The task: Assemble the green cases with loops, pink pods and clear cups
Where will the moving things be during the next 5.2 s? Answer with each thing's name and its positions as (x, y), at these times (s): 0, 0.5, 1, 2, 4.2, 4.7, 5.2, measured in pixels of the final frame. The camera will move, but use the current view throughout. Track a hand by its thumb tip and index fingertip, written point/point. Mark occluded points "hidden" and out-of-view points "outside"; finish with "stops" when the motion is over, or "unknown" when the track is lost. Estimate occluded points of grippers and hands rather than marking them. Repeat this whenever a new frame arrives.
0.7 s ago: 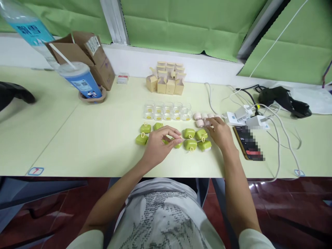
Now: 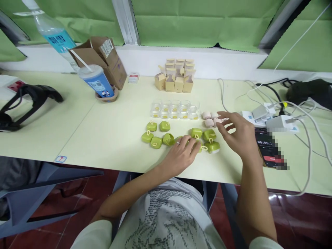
pink pod: hidden hidden (180, 138) hidden (225, 123) stops
green case: (199, 147) (193, 142) (184, 134) (178, 135) (181, 131) (181, 132) hidden
left hand: (193, 151)/(199, 143) (198, 155)/(205, 151) (187, 139)/(189, 127) (177, 138)/(183, 130) (182, 139)/(187, 138) (183, 139)/(186, 138) (190, 139)/(190, 126)
right hand: (218, 123)/(216, 114) (219, 122)/(216, 120) (190, 144)/(187, 127) (186, 140)/(176, 133) (225, 124)/(225, 119) (225, 123)/(226, 116) (199, 133)/(196, 122)

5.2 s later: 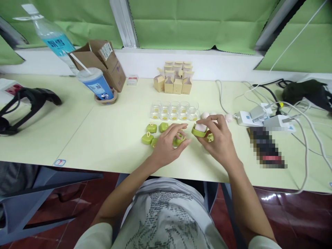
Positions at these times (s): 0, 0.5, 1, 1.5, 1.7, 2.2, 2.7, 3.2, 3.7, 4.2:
pink pod: (201, 127) (186, 133) (187, 136) (195, 130) (221, 117) (234, 125) stops
pink pod: hidden hidden hidden hidden hidden hidden hidden (205, 131) (185, 134) (185, 132)
green case: (199, 132) (195, 133) (190, 133) (185, 134) (188, 132) (187, 133) (193, 135) hidden hidden hidden
green case: (210, 135) (210, 135) (210, 135) (210, 135) (210, 135) (210, 135) (210, 135) (209, 133) (189, 131) hidden
left hand: (191, 140)/(190, 127) (182, 133)/(187, 126) (178, 137)/(185, 127) (189, 140)/(188, 128) (187, 139)/(189, 129) (186, 138)/(189, 129) (186, 142)/(194, 138) (197, 146)/(196, 127) (186, 138)/(190, 127) (187, 137)/(186, 127)
right hand: (199, 133)/(196, 124) (190, 139)/(181, 127) (188, 139)/(181, 133) (193, 135)/(192, 127) (218, 124)/(225, 113) (231, 126)/(233, 122) (232, 121)/(235, 117) (209, 126)/(206, 120) (189, 133)/(186, 128) (190, 131)/(186, 128)

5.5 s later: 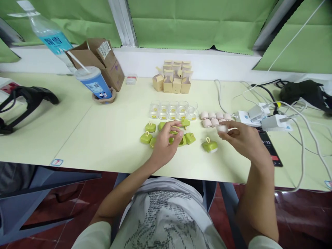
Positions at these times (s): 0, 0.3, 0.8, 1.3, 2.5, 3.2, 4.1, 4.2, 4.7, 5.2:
pink pod: hidden hidden hidden (198, 137) (239, 124) (224, 130) stops
green case: (210, 146) (210, 146) (209, 143) (191, 136) (173, 130) (178, 129) (186, 130) (186, 130) (182, 133) (181, 135)
left hand: (183, 132)/(180, 124) (183, 136)/(184, 128) (187, 139)/(192, 140) (189, 140)/(192, 130) (186, 137)/(182, 124) (182, 136)/(181, 124) (186, 140)/(183, 117) (185, 139)/(186, 120) (186, 144)/(186, 124) (187, 145)/(187, 125)
right hand: (218, 133)/(219, 126) (215, 132)/(219, 128) (209, 150)/(210, 142) (189, 142)/(190, 129) (236, 126)/(238, 119) (224, 131)/(226, 129) (190, 141)/(188, 128) (190, 137)/(191, 131) (190, 136)/(188, 135) (187, 138)/(192, 134)

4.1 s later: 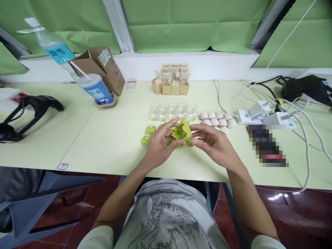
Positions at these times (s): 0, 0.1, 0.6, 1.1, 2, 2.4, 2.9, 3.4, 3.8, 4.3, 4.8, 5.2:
green case: (150, 130) (150, 130) (150, 130) (150, 130) (150, 130) (150, 130) (150, 130) (150, 130) (150, 130) (150, 130) (150, 130) (143, 130)
green case: (163, 128) (163, 128) (163, 128) (163, 128) (163, 128) (163, 128) (163, 128) (163, 128) (163, 128) (163, 128) (156, 126) (155, 129)
green case: (146, 140) (146, 140) (146, 140) (146, 140) (146, 140) (146, 140) (146, 140) (146, 140) (146, 140) (146, 140) (137, 139) (133, 138)
green case: (155, 144) (155, 144) (155, 144) (155, 144) (155, 144) (155, 144) (155, 144) (155, 144) (155, 144) (155, 144) (140, 147) (142, 149)
green case: (184, 124) (184, 124) (184, 124) (184, 124) (184, 124) (184, 124) (184, 124) (184, 124) (184, 124) (184, 124) (167, 124) (166, 124)
green case: (181, 131) (182, 131) (181, 135) (181, 136) (182, 134) (183, 134) (182, 156) (191, 144) (217, 149) (240, 130) (201, 137) (186, 133)
left hand: (185, 141)/(181, 119) (183, 140)/(183, 121) (184, 145)/(184, 125) (185, 146)/(185, 126) (186, 139)/(185, 145) (184, 142)/(181, 141) (185, 155)/(182, 150) (190, 139)/(192, 137) (218, 155)/(215, 148) (205, 148)/(205, 136) (175, 148)/(173, 132) (169, 147)/(172, 129)
right hand: (188, 142)/(186, 129) (188, 138)/(189, 132) (188, 137)/(186, 136) (185, 139)/(190, 135) (182, 139)/(181, 127) (185, 138)/(180, 128) (185, 150)/(178, 138) (190, 138)/(184, 131) (215, 144)/(206, 137) (229, 124)/(235, 118) (197, 135)/(195, 126) (188, 135)/(188, 124)

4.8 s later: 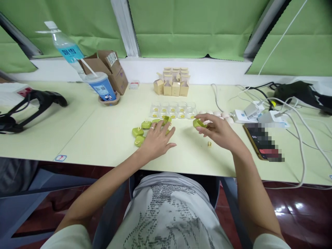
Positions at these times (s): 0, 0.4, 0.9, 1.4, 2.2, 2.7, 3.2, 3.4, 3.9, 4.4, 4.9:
green case: (146, 125) (143, 124) (136, 132) stops
green case: (156, 122) (155, 124) (153, 127) (151, 130) (149, 132) (147, 122) (145, 116) (151, 116) (175, 122) (177, 125) (178, 125)
green case: (137, 132) (134, 131) (129, 141) (132, 143) stops
green case: (140, 141) (142, 143) (145, 145) (147, 147) stops
green case: (167, 120) (165, 120) (164, 126) (162, 133) stops
green case: (199, 124) (185, 123) (183, 107) (154, 116) (153, 125) stops
small yellow loop: hidden hidden hidden hidden hidden hidden hidden (159, 115) (181, 125) (184, 129) hidden
left hand: (174, 142)/(172, 127) (168, 141)/(171, 125) (175, 136)/(179, 127) (147, 126)/(149, 124) (146, 129)/(149, 128) (141, 118)/(145, 117) (141, 112)/(141, 110) (154, 111)/(148, 111) (182, 133)/(178, 112) (185, 139)/(183, 119) (184, 135)/(181, 117)
right hand: (195, 127)/(194, 120) (187, 129)/(187, 119) (185, 113)/(183, 103) (160, 120)/(153, 114) (159, 124)/(160, 128) (155, 122)/(161, 128) (149, 112)/(147, 113) (156, 119)/(160, 115) (181, 125)/(185, 125) (182, 132)/(185, 132) (183, 132)/(185, 128)

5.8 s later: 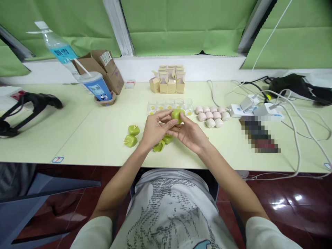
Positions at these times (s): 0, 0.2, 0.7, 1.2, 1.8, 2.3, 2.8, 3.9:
green case: (177, 116) (177, 115) (174, 114) (159, 114) (162, 102) (162, 121) hidden (161, 120)
small yellow loop: hidden hidden (189, 118) (202, 128) (215, 138) stops
left hand: (181, 120)/(176, 111) (178, 122)/(175, 109) (181, 121)/(176, 106) (168, 120)/(161, 108) (164, 113)/(162, 89) (153, 127)/(152, 121) (153, 125)/(153, 123) (156, 122)/(155, 117)
right hand: (178, 109)/(171, 116) (181, 110)/(175, 112) (187, 112)/(185, 113) (220, 136)/(212, 134) (168, 106)/(167, 111) (171, 119)/(165, 123) (166, 121)/(161, 124) (137, 157)/(139, 161)

